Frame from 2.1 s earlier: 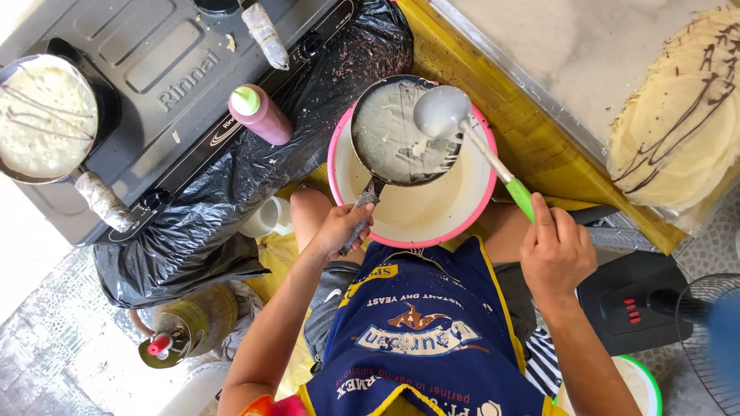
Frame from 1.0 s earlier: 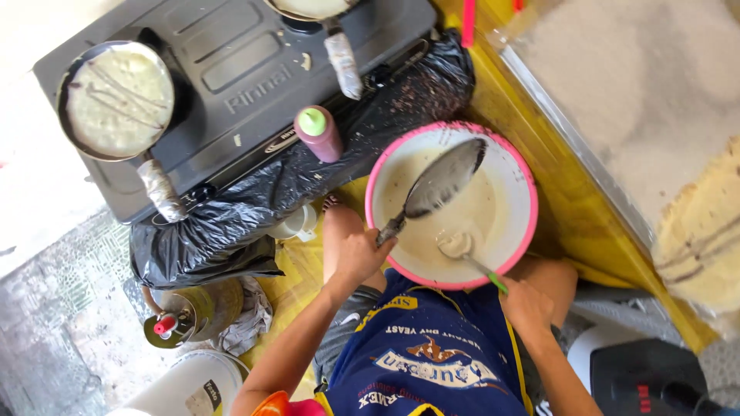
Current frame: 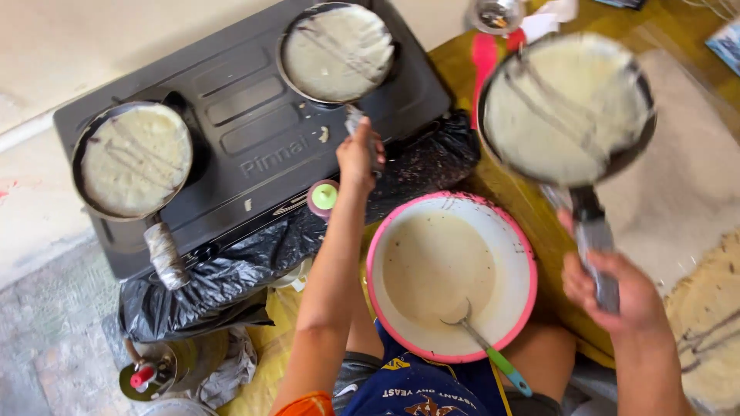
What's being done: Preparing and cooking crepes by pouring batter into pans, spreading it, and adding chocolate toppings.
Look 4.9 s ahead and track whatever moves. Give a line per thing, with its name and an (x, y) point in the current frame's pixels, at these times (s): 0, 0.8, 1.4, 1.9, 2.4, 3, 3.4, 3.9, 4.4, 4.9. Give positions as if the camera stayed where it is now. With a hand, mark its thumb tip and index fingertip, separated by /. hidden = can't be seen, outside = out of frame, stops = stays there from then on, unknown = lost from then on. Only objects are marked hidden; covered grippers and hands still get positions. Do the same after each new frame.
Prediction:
black frying pan with wrapped handle: (336, 53) (370, 70) stops
black frying pan with wrapped handle: (567, 112) outside outside (692, 236) outside outside outside outside (376, 154) (296, 246)
chocolate squeeze bottle with green cap: (325, 200) (325, 200) (325, 200) (325, 200) (325, 200) (325, 200) (325, 200) (325, 200) (364, 211) (405, 224)
crepe with chocolate lines: (564, 110) (725, 256) outside outside (718, 341) outside outside (729, 344) stops
crepe with chocolate lines: (338, 53) (370, 70) stops
left hand: (362, 120)/(373, 136) (407, 261)/(439, 286) (448, 303)/(463, 322) (621, 392)/(578, 309) (666, 326)/(646, 298) (711, 310)/(726, 287) outside outside/(725, 304) (390, 313)/(381, 312) (325, 341)/(323, 356)
right hand: (594, 259)/(563, 220) outside outside (617, 340)/(568, 328) outside outside outside outside (458, 272)/(469, 226) (380, 229)/(412, 195)

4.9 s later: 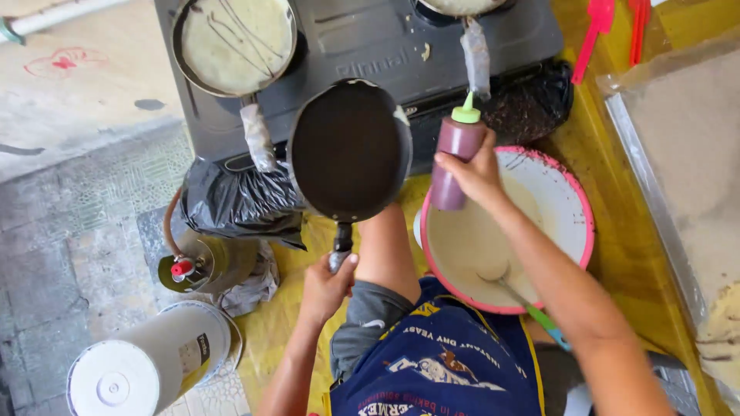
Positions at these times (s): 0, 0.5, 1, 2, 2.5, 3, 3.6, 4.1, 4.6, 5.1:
black frying pan with wrapped handle: (349, 151) (504, 221) (493, 190) (404, 126) (441, 138) (636, 383) outside (606, 266) (462, 215) (489, 204)
metal ladle with green handle: (526, 304) (526, 304) (526, 304) (526, 304) (526, 304) (526, 304) (526, 304) (526, 304) (526, 304) (542, 276)
chocolate squeeze bottle with green cap: (456, 159) (563, 278) (600, 237) hidden hidden (412, 120) stops
small red spatula: (638, 29) (638, 29) (638, 29) (638, 29) (640, 34) outside outside (651, 302) (587, 55) (587, 55)
left hand: (354, 260)/(348, 274) (457, 287)/(442, 297) (445, 274)/(435, 286) (391, 246)/(391, 244) (413, 243)/(411, 252) (561, 374)/(535, 372) outside (505, 334)/(490, 330) (419, 303)/(410, 307) (444, 274)/(420, 276)
right hand: (429, 159)/(469, 131) (533, 289)/(553, 246) (573, 233)/(616, 205) (586, 48)/(596, 38) (633, 53)/(625, 43) outside outside (637, 341)/(647, 324) (605, 80)/(617, 72) (562, 294)/(560, 297)

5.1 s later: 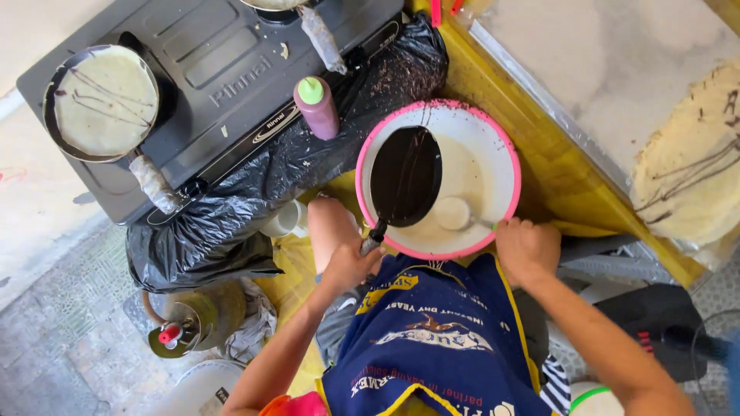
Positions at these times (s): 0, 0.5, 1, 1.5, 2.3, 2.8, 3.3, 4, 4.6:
black frying pan with wrapped handle: (406, 176) (420, 178) (405, 160) (423, 147) (474, 196) (485, 198) (435, 187) (425, 180) (361, 128)
black frying pan with wrapped handle: (102, 103) (102, 103) (102, 103) (102, 103) (102, 103) (102, 103) (102, 103) (102, 103) (54, 102)
metal ladle with green handle: (486, 224) (513, 224) (498, 182) (495, 196) (527, 192) (521, 193) (490, 238) (458, 247) (477, 255)
crepe with chocolate lines: (105, 102) (105, 102) (105, 102) (105, 102) (105, 102) (105, 102) (105, 102) (105, 102) (50, 102)
left hand: (387, 253)/(369, 263) (384, 239)/(370, 249) (383, 217)/(380, 238) (413, 240)/(415, 252) (426, 259)/(414, 271) (429, 260)/(424, 278) (379, 255)/(357, 253) (398, 247)/(382, 249) (337, 223)/(338, 235)
right hand: (510, 234)/(510, 238) (573, 260)/(561, 234) (562, 227)/(545, 201) (571, 247)/(551, 221) (561, 245)/(567, 221) (557, 245)/(562, 219) (520, 268)/(515, 249) (443, 250)/(450, 226) (92, 186)/(106, 189)

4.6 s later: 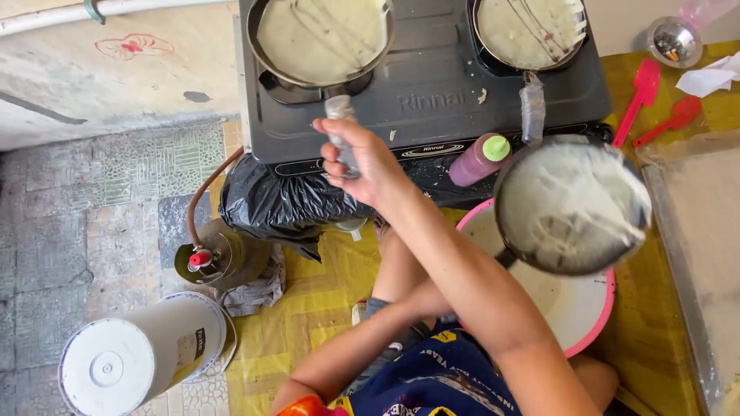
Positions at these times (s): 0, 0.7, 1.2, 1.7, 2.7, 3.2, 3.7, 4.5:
black frying pan with wrapped handle: (572, 208) (320, 44) hidden hidden hidden hidden (299, 67) (299, 67)
black frying pan with wrapped handle: (320, 29) (665, 299) outside outside (498, 171) (423, 137) (313, 180) (551, 293)
metal ladle with green handle: (549, 360) (566, 381) stops
chocolate squeeze bottle with green cap: (480, 159) (480, 159) (480, 159) (480, 159) (480, 159) (480, 159) (484, 170) (639, 362)
crepe with chocolate lines: (321, 29) (668, 300) (733, 378) outside outside outside stops
left hand: (466, 264)/(455, 273) (327, 117)/(341, 134) (318, 228)/(348, 263) (454, 289)/(458, 296) (475, 318)/(472, 306) (438, 303)/(434, 290) (339, 313)/(337, 311) (489, 353)/(471, 357)
right hand: (324, 119)/(318, 124) outside/(631, 396) outside outside outside (690, 386)/(712, 379) (456, 174)/(503, 163) (599, 362)/(631, 339)

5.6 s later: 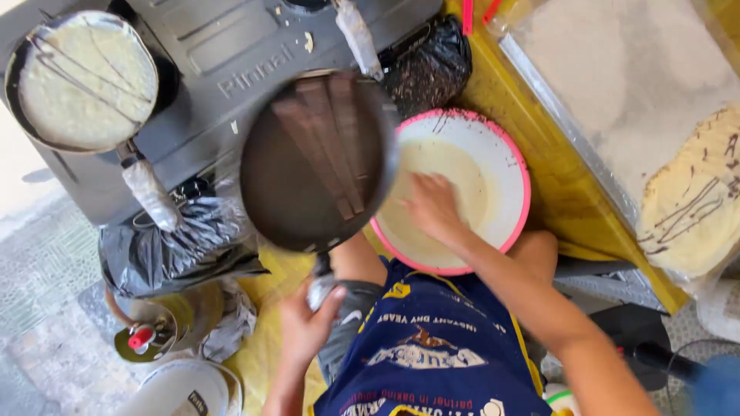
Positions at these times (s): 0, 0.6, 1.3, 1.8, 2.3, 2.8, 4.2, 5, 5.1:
black frying pan with wrapped handle: (318, 161) (435, 173) (427, 158) (434, 148) (476, 197) (488, 199) (453, 191) (452, 129) (424, 52)
metal ladle with green handle: hidden (519, 233) (510, 189) (517, 201) (523, 203) (555, 212) (481, 254) (493, 264) (493, 264)
left hand: (340, 294)/(332, 294) (388, 240)/(362, 239) (401, 217)/(391, 238) (419, 239)/(421, 252) (443, 236)/(430, 255) (443, 271)/(431, 282) (399, 239)/(375, 243) (418, 210)/(416, 227) (408, 153)/(408, 174)
right hand: (404, 207)/(412, 176) (568, 258)/(569, 252) (575, 246)/(567, 218) (586, 260)/(576, 233) (564, 258)/(571, 233) (594, 276)/(604, 253) (506, 277)/(496, 263) outside/(354, 8) outside

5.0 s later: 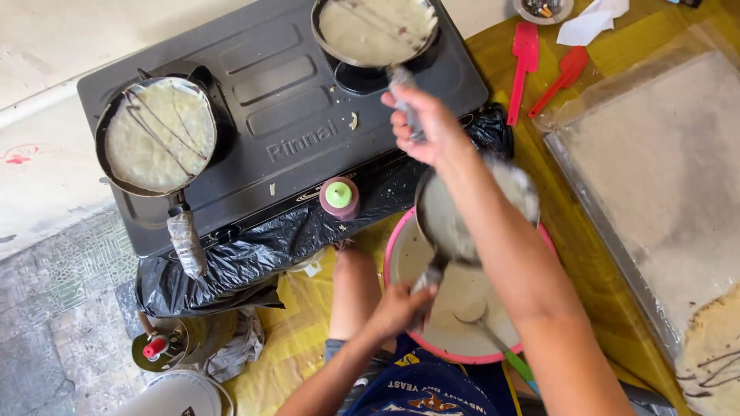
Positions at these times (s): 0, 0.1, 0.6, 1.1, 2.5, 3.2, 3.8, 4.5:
black frying pan with wrapped handle: (376, 23) (410, 12) (624, 229) outside (239, 224) (491, 294) (450, 238) (270, 185)
black frying pan with wrapped handle: (476, 211) (456, 137) (370, 40) (385, 55) stops
chocolate squeeze bottle with green cap: (340, 199) (340, 199) (340, 199) hidden (360, 194) (555, 322) (557, 291) hidden
crepe with chocolate lines: (377, 23) (409, 12) (626, 230) hidden hidden outside stops
left hand: (431, 288)/(427, 304) (427, 233)/(425, 251) (381, 108)/(393, 118) (464, 284)/(489, 317) (299, 347)/(294, 343) (442, 361)/(429, 369) (407, 342)/(401, 348) (337, 313)/(335, 307)
right hand: (403, 92)/(392, 101) (445, 86)/(424, 90) (639, 362)/(605, 328) outside (342, 219)/(379, 172) (528, 336)/(547, 287) (531, 297)/(568, 248) (545, 116)/(549, 102)

